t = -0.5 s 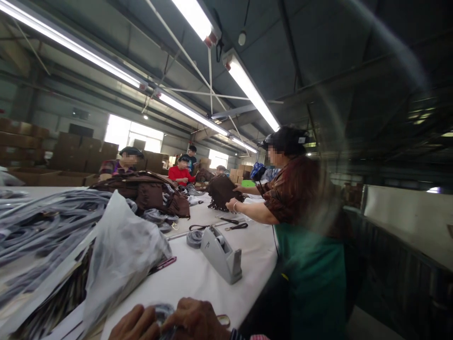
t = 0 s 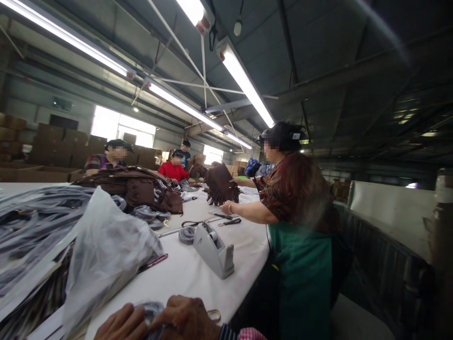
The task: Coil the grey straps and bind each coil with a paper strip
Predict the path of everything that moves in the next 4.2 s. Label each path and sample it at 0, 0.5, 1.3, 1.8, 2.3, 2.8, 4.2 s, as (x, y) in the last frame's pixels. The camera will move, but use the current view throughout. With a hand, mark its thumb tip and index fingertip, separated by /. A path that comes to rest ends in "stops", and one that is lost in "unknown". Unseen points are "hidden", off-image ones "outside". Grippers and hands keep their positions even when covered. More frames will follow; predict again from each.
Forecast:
grey strap with metal clasp: (151, 314) (148, 321) (146, 328) (146, 337) (147, 327) (150, 318) hidden
right hand: outside/(147, 328) (157, 339)/(148, 331) (181, 312)/(177, 300) outside/(152, 335) outside/(154, 335) outside/(153, 337) (85, 326)/(87, 323)

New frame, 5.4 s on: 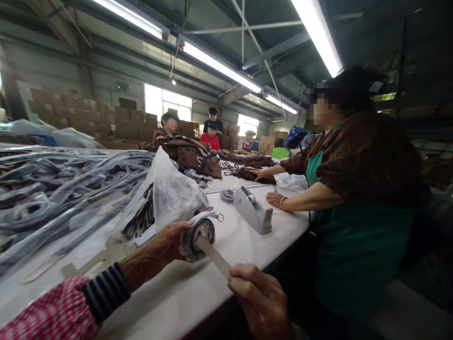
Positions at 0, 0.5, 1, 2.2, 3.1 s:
paper strip: (214, 257) (213, 259) (211, 250) hidden (203, 249)
right hand: (243, 287)/(228, 289) (237, 295)/(222, 292) (218, 283)/(210, 280) (208, 263)/(208, 270) (205, 259)/(200, 249)

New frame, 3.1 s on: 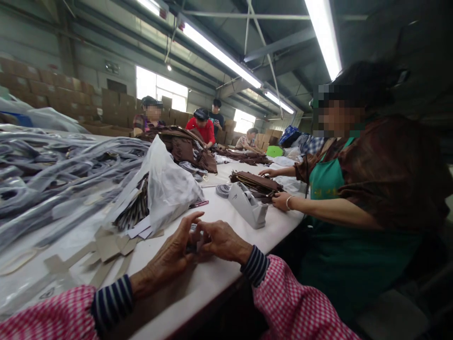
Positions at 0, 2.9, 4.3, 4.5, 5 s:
grey strap with metal clasp: (196, 238) (193, 225) (215, 217) (214, 221) (213, 221)
paper strip: (199, 244) (191, 232) (219, 226) stops
right hand: (201, 253)/(195, 243) (198, 240)/(194, 235) (266, 203)/(262, 201) (265, 202)/(264, 208) (263, 204)/(265, 204)

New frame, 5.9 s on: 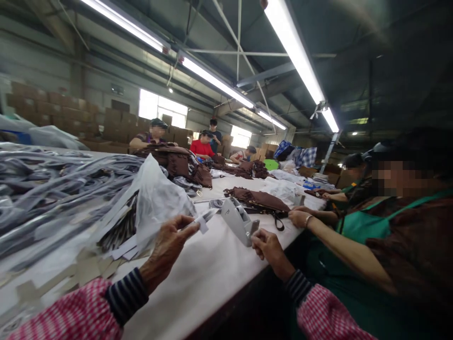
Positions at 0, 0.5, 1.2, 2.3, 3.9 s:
grey strap with metal clasp: (199, 220) (199, 222) (206, 225) (212, 232) (205, 266)
paper strip: (202, 224) (204, 225) (208, 227) (211, 234) (209, 241)
piece of clear tape: (253, 232) (207, 230) (210, 232) hidden hidden
left hand: (201, 223)/(197, 228) (202, 224)/(197, 226) (206, 227)/(202, 229) (210, 235)/(205, 240) (213, 240)/(204, 248)
right hand: (248, 235)/(254, 240) (207, 229)/(212, 238) (208, 233)/(211, 241) (212, 242)/(215, 249) (215, 247)/(209, 241)

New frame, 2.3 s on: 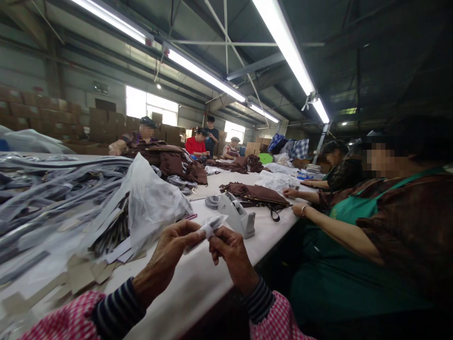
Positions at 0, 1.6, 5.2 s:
grey strap with metal clasp: (209, 228) (203, 262) hidden
left hand: (207, 231)/(202, 237) (210, 236)/(202, 244) (123, 209)/(133, 205)
right hand: (208, 238)/(213, 245) (212, 243)/(206, 238) unknown

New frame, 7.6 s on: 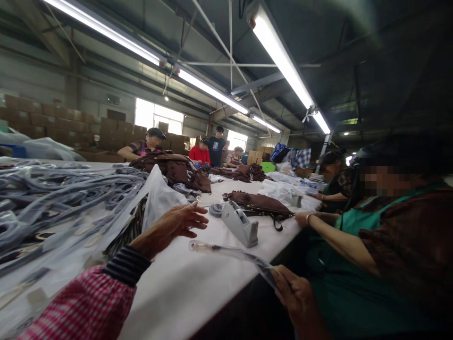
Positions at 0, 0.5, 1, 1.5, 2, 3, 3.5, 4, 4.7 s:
grey strap with metal clasp: (244, 257) (258, 259) (254, 246) (245, 224) (236, 220) (250, 294) (219, 242) (217, 247) (215, 241)
left hand: (202, 204)/(206, 214) (250, 266)/(252, 286) (242, 258)/(239, 275) (229, 220)/(232, 234) (233, 217)/(237, 220) (258, 303)/(240, 321) (220, 233)/(215, 259) (227, 262)/(222, 269) (219, 229)/(212, 254)
right hand: (272, 272)/(272, 293) (281, 252)/(273, 251) (279, 233)/(276, 232) (268, 236)/(268, 232) (238, 240)/(242, 251) (255, 286)/(254, 288) (218, 257)/(208, 257) unknown

